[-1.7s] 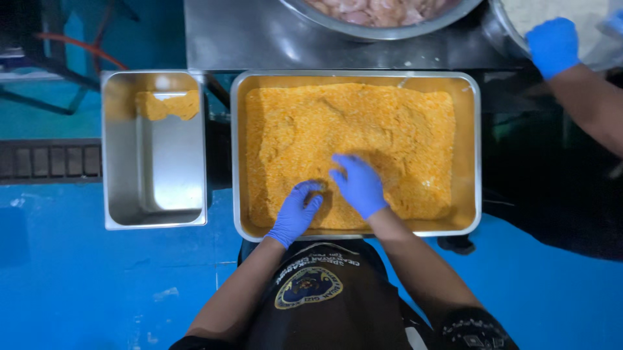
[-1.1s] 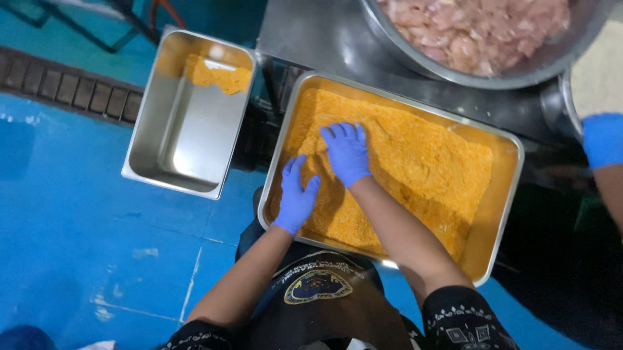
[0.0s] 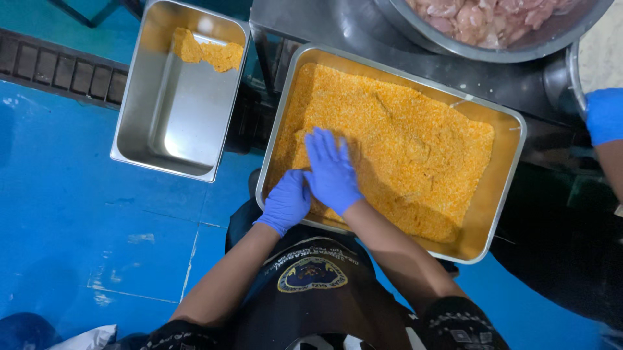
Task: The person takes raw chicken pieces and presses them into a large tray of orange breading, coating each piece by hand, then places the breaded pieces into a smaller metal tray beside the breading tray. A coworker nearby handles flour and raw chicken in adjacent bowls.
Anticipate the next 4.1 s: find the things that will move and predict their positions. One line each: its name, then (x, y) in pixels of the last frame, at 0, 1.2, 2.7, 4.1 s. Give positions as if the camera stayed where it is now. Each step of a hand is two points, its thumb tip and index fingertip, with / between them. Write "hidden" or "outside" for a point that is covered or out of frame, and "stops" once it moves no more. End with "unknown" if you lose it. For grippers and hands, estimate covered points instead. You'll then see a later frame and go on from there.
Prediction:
breaded chicken piece: (331, 156) (316, 150) (316, 150) hidden
left hand: (302, 186)/(302, 174) (294, 200)/(296, 195) (303, 192)/(297, 188) (303, 193)/(298, 180)
right hand: (302, 175)/(311, 137) (310, 192)/(306, 185) (320, 182)/(320, 169) (339, 190)/(337, 169)

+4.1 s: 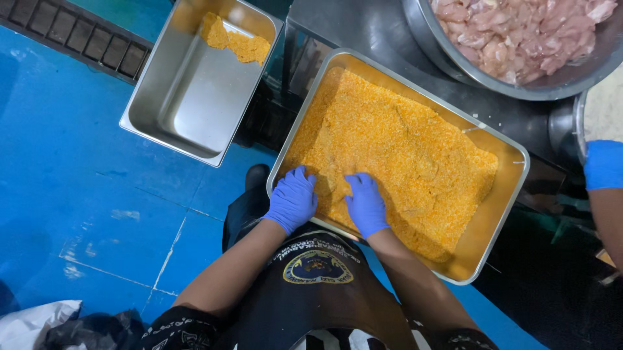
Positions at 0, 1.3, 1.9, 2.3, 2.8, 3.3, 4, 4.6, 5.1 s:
breaded chicken piece: hidden (314, 174) (354, 155) (377, 160) (345, 171) (231, 110) (212, 58) stops
breaded chicken piece: hidden hidden hidden hidden hidden hidden hidden (395, 130) (381, 129)
left hand: (313, 193)/(310, 180) (299, 188)/(302, 167) (317, 150)/(325, 133) (360, 141)/(378, 155) (323, 130)/(354, 148) (211, 84)/(226, 80) (208, 56)/(214, 61) (336, 187)/(341, 155) (329, 186)/(331, 167)
right hand: (346, 198)/(348, 176) (322, 186)/(315, 170) (370, 153)/(371, 134) (412, 134)/(417, 113) (337, 168)/(337, 145) (341, 172)/(349, 155) (352, 210)/(362, 196) (353, 167)/(358, 167) (361, 137)/(384, 113)

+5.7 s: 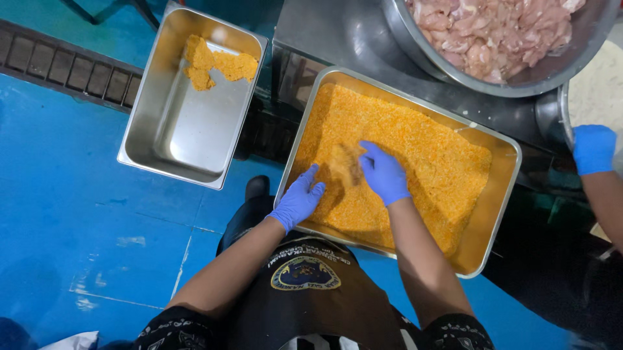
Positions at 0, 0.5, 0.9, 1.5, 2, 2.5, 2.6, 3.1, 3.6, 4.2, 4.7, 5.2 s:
breaded chicken piece: (345, 163) (331, 169) (331, 169) (328, 171) (324, 168) (321, 168) (322, 169) (324, 166) (320, 173) (320, 173) (317, 177) (336, 143)
left hand: (322, 187)/(314, 167) (326, 202)/(320, 183) (320, 202)/(325, 184) (301, 177)/(295, 140) (297, 176)/(288, 141) (301, 176)/(288, 142) (302, 176)/(289, 141) (302, 176)/(289, 142) (301, 175)/(287, 142) (301, 175)/(287, 144) (297, 173)/(283, 143) (297, 172)/(281, 142)
right hand: (361, 160)/(361, 147) (367, 182)/(372, 170) (335, 202)/(338, 197) (329, 193)/(331, 181) (339, 170)/(341, 153) (306, 186)/(315, 155) (303, 187)/(309, 159) (302, 182)/(318, 150) (297, 204)/(300, 189) (320, 186)/(322, 172) (317, 180)/(318, 164) (349, 153)/(357, 132)

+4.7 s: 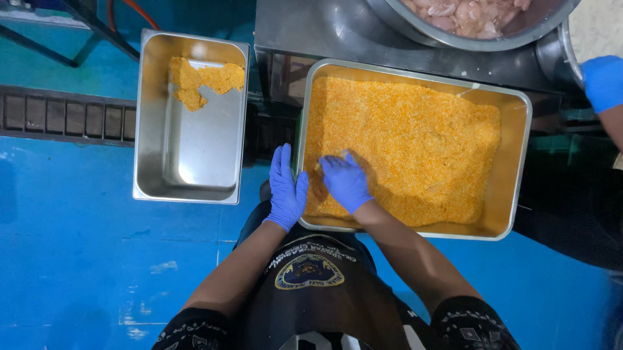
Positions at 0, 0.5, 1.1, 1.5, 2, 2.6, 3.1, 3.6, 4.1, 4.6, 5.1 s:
breaded chicken piece: (325, 173) (336, 135) (333, 140) (334, 143) (334, 143) (333, 139) (339, 132) (341, 129) (369, 140) (376, 145) (278, 142)
left hand: (305, 174)/(285, 148) (304, 173)/(283, 147) (304, 174)/(283, 148) (305, 174)/(285, 148) (306, 173)/(286, 148) (306, 172)/(285, 147) (305, 172)/(285, 147) (306, 170)/(286, 146) (308, 168)/(291, 144) (354, 159)/(358, 143) (263, 145)/(270, 143)
right hand: (326, 175)/(323, 159) (352, 142)/(355, 119) (312, 171)/(318, 136) (315, 213)/(308, 195) (340, 123)/(335, 130) (309, 163)/(322, 123) (320, 145)/(325, 117) (329, 145)/(328, 129) (371, 147)/(370, 133) (388, 153)/(386, 138) (369, 166)/(377, 154)

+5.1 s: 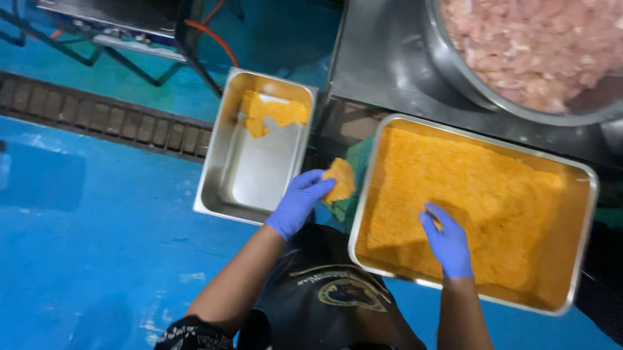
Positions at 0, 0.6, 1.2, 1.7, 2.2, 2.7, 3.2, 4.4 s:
breaded chicken piece: (339, 181) (272, 156) (281, 134) stops
left hand: (331, 183)/(335, 182) (268, 137)/(271, 140) (297, 155)/(300, 154) (395, 242)/(397, 224) (395, 235)/(385, 203) (405, 232)/(389, 214) (391, 228)/(388, 215) (385, 222)/(386, 210)
right hand: (421, 215)/(429, 204) (426, 258)/(432, 250) (404, 254)/(413, 239) (389, 239)/(389, 224) (428, 254)/(450, 229) (412, 241)/(424, 220) (422, 237)/(430, 216) (432, 189)/(438, 170)

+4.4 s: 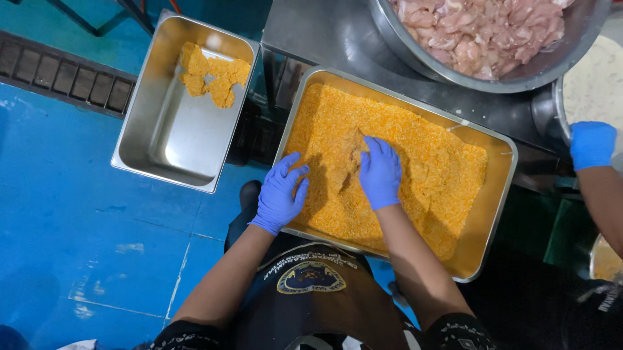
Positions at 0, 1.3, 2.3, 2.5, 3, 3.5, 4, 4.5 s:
breaded chicken piece: (347, 159) (339, 174) (334, 150) (330, 152) (323, 147) (318, 160) stops
left hand: (305, 182)/(305, 169) (301, 180)/(302, 166) (299, 180)/(302, 167) (306, 183)/(305, 164) (303, 195)/(304, 177) (290, 189)/(290, 167) stops
right hand: (361, 155)/(369, 135) (335, 188)/(322, 174) (346, 146)/(346, 134) (336, 148)/(334, 136) (323, 174)/(319, 162) (299, 188)/(307, 148) (331, 130)/(334, 106) (326, 152)/(319, 137)

